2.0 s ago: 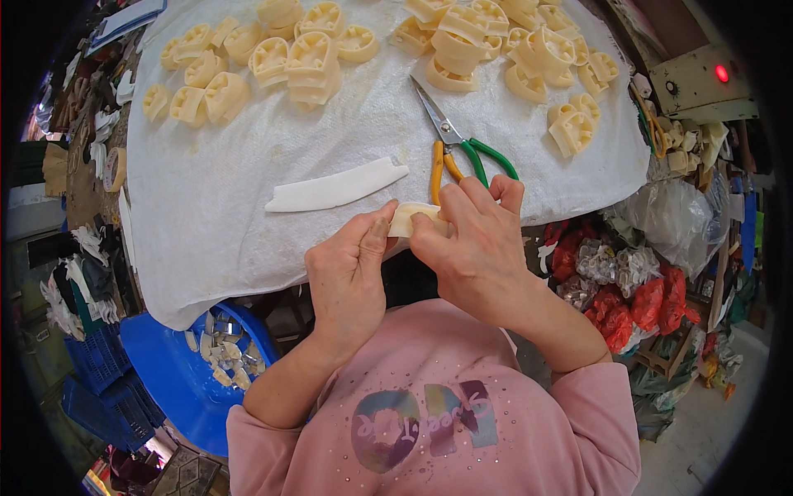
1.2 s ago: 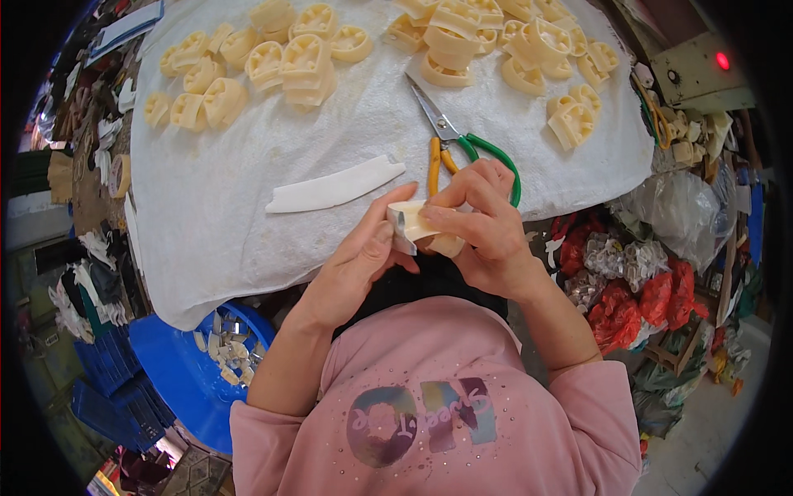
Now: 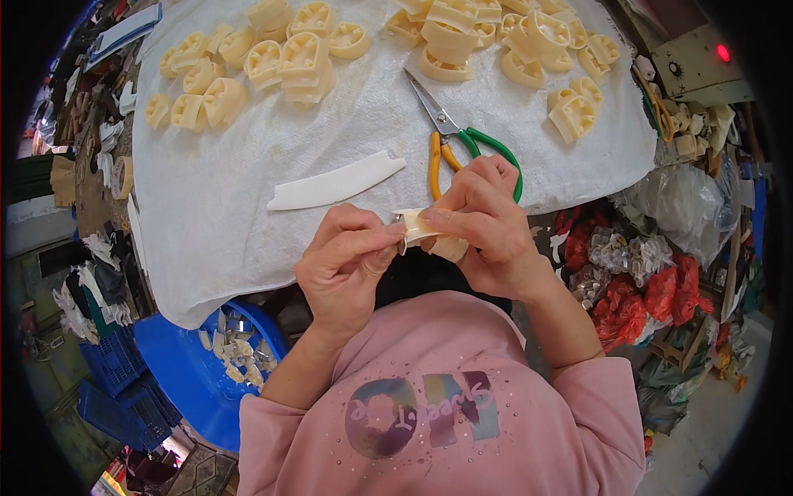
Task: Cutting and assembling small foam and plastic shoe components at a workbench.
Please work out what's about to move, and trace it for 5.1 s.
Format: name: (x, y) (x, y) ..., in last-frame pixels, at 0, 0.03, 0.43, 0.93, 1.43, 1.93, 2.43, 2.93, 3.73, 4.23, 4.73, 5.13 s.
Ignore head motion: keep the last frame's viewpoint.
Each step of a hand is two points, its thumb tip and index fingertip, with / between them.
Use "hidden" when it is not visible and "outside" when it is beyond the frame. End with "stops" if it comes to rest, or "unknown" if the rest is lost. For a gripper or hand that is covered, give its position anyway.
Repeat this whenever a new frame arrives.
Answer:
cream plastic shoe heel: (429, 232) (429, 232) (430, 241) (433, 244) (443, 251) (375, 206) (423, 232) (421, 232) (431, 236) (418, 219) (434, 224) (448, 241)
silver wrapping strip with white backing: (401, 232) (402, 232) (405, 232) (412, 231) (407, 203) (402, 176) (438, 208) (427, 209) (438, 212) (428, 201) (443, 193) (446, 198)
left hand: (400, 248)/(398, 231) (400, 250)/(398, 232) (406, 238)/(398, 226) (411, 234)/(407, 227) (430, 246)/(415, 243) (367, 235)/(368, 229) (409, 260)/(411, 263) (419, 261)/(421, 259) (412, 254)/(416, 260) (412, 238)/(398, 231) (427, 225)/(411, 217) (445, 238)/(430, 226)
right hand: (432, 243)/(422, 224) (431, 245)/(422, 226) (432, 245)/(421, 223) (444, 246)/(428, 230) (447, 251)/(425, 236) (448, 277)/(446, 218) (488, 211)/(465, 195) (464, 234)/(446, 210) (440, 246)/(417, 192) (463, 203)/(455, 152) (455, 215)/(451, 197) (451, 211)/(461, 203)

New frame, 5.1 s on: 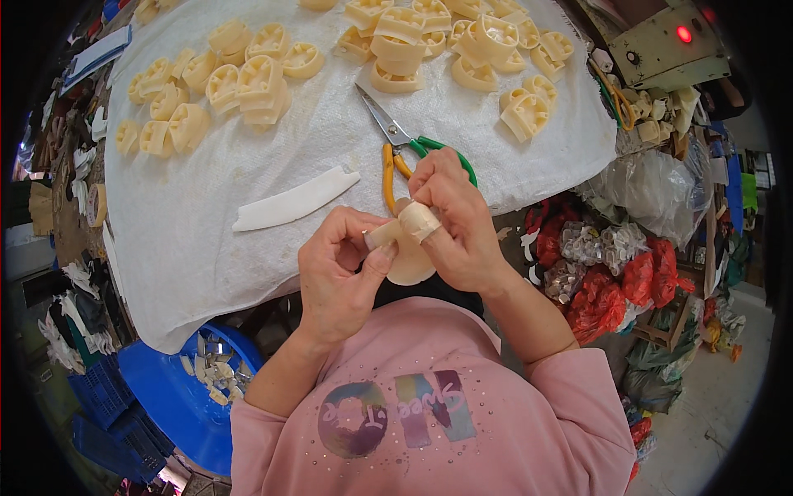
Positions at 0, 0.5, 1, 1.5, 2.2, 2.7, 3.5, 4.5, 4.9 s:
cream plastic shoe heel: (401, 249) (382, 230) (403, 215) (374, 245) (380, 257) (377, 245) (364, 218) (353, 218) (382, 214)
silver wrapping strip with white backing: (397, 208) (401, 215) (373, 208) (370, 211) (362, 227) (375, 215) (344, 181) (344, 179) (377, 206)
left hand: (398, 246)/(383, 236) (375, 229)/(362, 227) (350, 247)/(347, 161) (358, 227)/(375, 189) (305, 221)/(379, 180) (350, 212)/(350, 174) (317, 207)/(341, 166) (278, 200)/(346, 164) (398, 263)/(332, 167)
right hand: (402, 219)/(412, 211) (441, 171)/(423, 157) (417, 241)/(423, 154) (389, 268)/(388, 192) (403, 192)/(374, 208) (381, 240)/(359, 208) (404, 214)/(357, 167) (401, 200)/(370, 164) (376, 230)/(373, 190)

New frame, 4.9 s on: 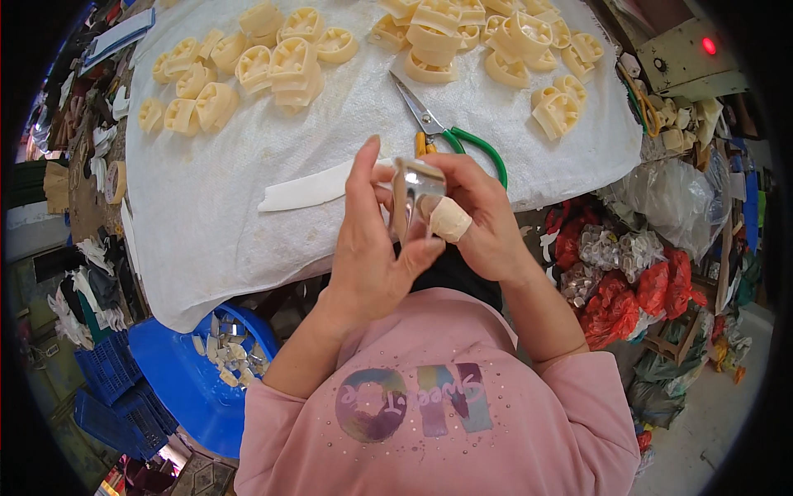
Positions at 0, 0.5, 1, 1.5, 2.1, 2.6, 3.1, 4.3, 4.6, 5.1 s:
cream plastic shoe heel: (416, 201) (420, 232) (420, 220) (417, 208) (403, 203) (422, 190) (446, 199) (373, 199) (375, 196) (371, 204)
silver wrapping strip with white backing: (411, 192) (399, 257) (432, 183) (429, 171) (423, 166) (429, 149) (425, 187) (363, 224) (365, 221) (360, 230)
scissors with green and yellow handles: (434, 128) (434, 128) (434, 128) (434, 128) (434, 128) (434, 128) (434, 128) (448, 135) (498, 161) (466, 254)
left hand: (431, 249)/(368, 151) (411, 246)/(417, 187) (429, 233)/(407, 182) (420, 219)/(411, 167) (417, 215)/(399, 166) (437, 253)/(434, 223) (402, 259)/(405, 229) (397, 242)/(370, 196) (394, 237)/(373, 167) (381, 225)/(370, 172)
right hand: (410, 216)/(406, 177) (437, 189)/(437, 196) (451, 185)/(422, 181) (448, 188)/(417, 165) (442, 199)/(418, 155) (469, 168)/(446, 148) (460, 168)/(444, 167) (480, 200)/(475, 147) (488, 218)/(513, 157) (476, 302)/(462, 245)

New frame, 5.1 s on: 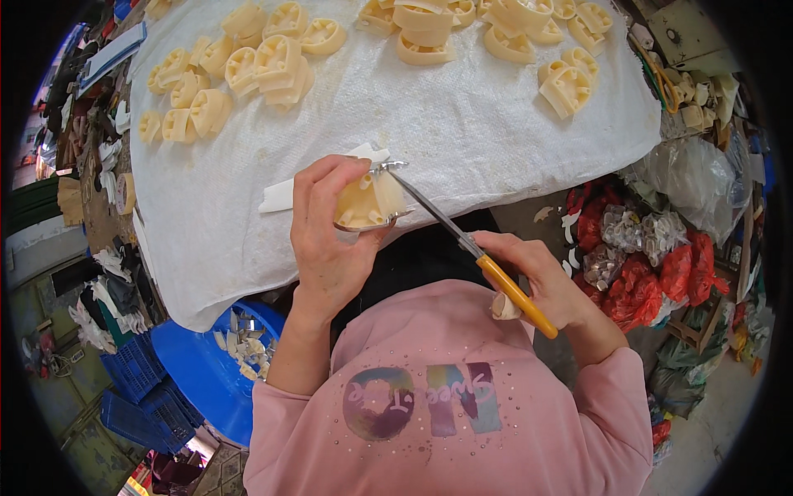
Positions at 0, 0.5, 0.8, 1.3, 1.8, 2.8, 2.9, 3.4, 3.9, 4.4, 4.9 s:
cream plastic shoe heel: (369, 198) (368, 200) (373, 202) (375, 200) (356, 197) (370, 201) (370, 201) (421, 177) (417, 179) (410, 177) (407, 179)
silver wrapping strip with white backing: (359, 227) (360, 228) (360, 231) (363, 230) (347, 225) (356, 226) (356, 226) (421, 195) (402, 202) (395, 200) (392, 200)
scissors with green and yellow handles: (473, 248) (465, 245) (463, 242) (463, 242) (492, 243) (493, 236) (493, 237) (527, 153) (624, 169) (536, 160) (526, 99)
left hand: (383, 219)/(363, 167) (386, 216)/(364, 168) (387, 216)/(369, 170) (384, 218)/(369, 169) (382, 232)/(360, 163) (379, 231)/(377, 170) (379, 231)/(376, 169) (414, 208)/(417, 144) (402, 209)/(407, 151) stops
right hand: (486, 298)/(469, 237) (486, 295)/(460, 242) (479, 300)/(458, 241) (463, 292)/(458, 240) (506, 281)/(497, 224) (522, 248)/(518, 221) (521, 249)/(517, 222) (537, 218)/(537, 148) (579, 197)/(580, 124) (499, 189)/(497, 132) (501, 124)/(493, 74)

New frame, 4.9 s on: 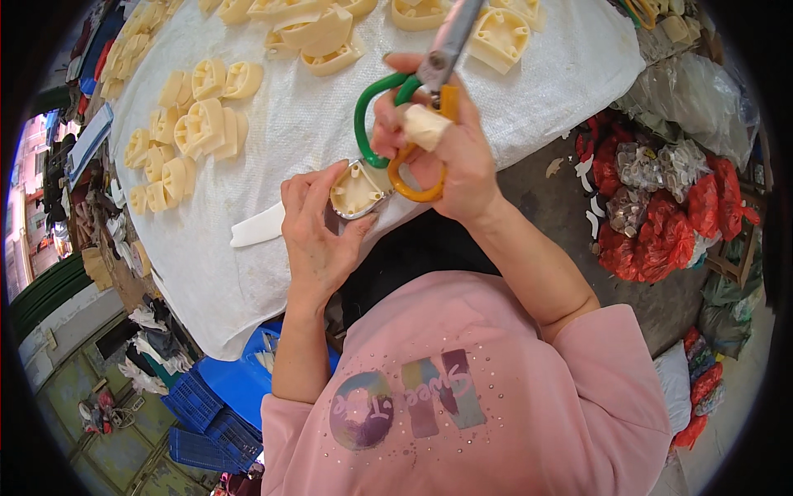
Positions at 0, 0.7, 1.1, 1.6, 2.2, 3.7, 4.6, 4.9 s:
cream plastic shoe heel: (358, 190) (365, 182) (364, 181) (362, 185) (363, 184) (252, 265) hidden hidden
silver wrapping strip with white backing: (348, 215) (356, 209) (355, 210) (354, 210) (354, 211) (270, 282) hidden hidden
scissors with green and yellow handles: (434, 72) (463, 64) (521, 126) (463, 116) (519, 94) (347, 118) stops
left hand: (366, 218)/(343, 162) (367, 216)/(346, 161) (366, 211)/(347, 160) (368, 211)/(348, 160) (370, 212)/(347, 164) (279, 280)/(229, 254) (261, 333)/(236, 335) (272, 293)/(250, 288)
right hand: (408, 114)/(390, 58) (425, 115)/(398, 55) (495, 177)/(457, 85) (435, 150)/(413, 97) (505, 127)/(476, 65) (411, 160)/(378, 113) (298, 214)/(288, 213) (299, 210)/(293, 209)

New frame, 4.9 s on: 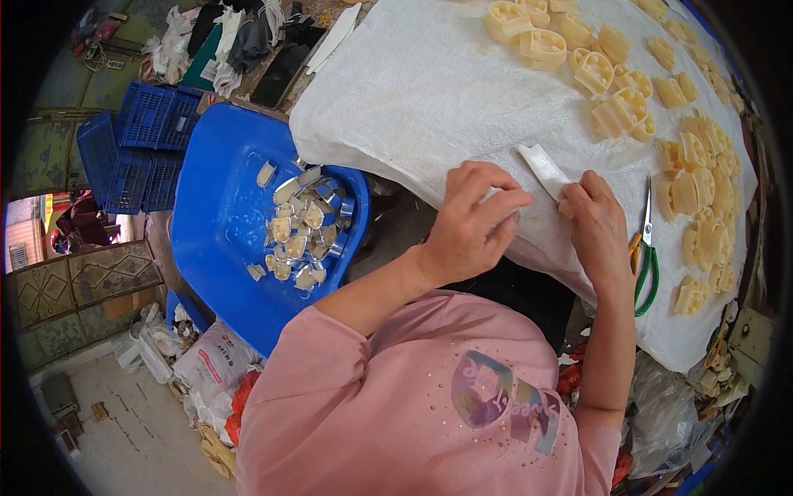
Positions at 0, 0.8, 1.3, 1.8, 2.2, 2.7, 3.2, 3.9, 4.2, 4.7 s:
curved white-backed wrapping strip: (550, 175) (590, 205) (624, 255) (624, 246) (624, 243) (615, 228) (641, 247) (637, 249) (624, 246) (624, 251)
cream plastic shoe heel: (689, 298) (689, 298) (689, 298) (682, 297) (670, 311) (683, 325) (637, 296) (634, 292) (620, 282) (616, 271)
left hand: (504, 213)/(522, 195) (534, 231)/(559, 215) (595, 269)/(603, 253) (605, 217)/(616, 215) (605, 211)/(616, 212) (598, 212)/(607, 212) (612, 235)/(631, 235) (610, 242)/(626, 238) (608, 245)/(618, 242) (596, 236)/(593, 234)
right hand: (572, 210)/(573, 205) (649, 214)/(650, 201) (609, 284)/(627, 278) (670, 307)/(691, 302) (664, 325)/(680, 308) (673, 333)/(701, 331) (630, 292)/(663, 298) (623, 289)/(658, 289) (614, 289)/(645, 278) (606, 298)/(622, 277)

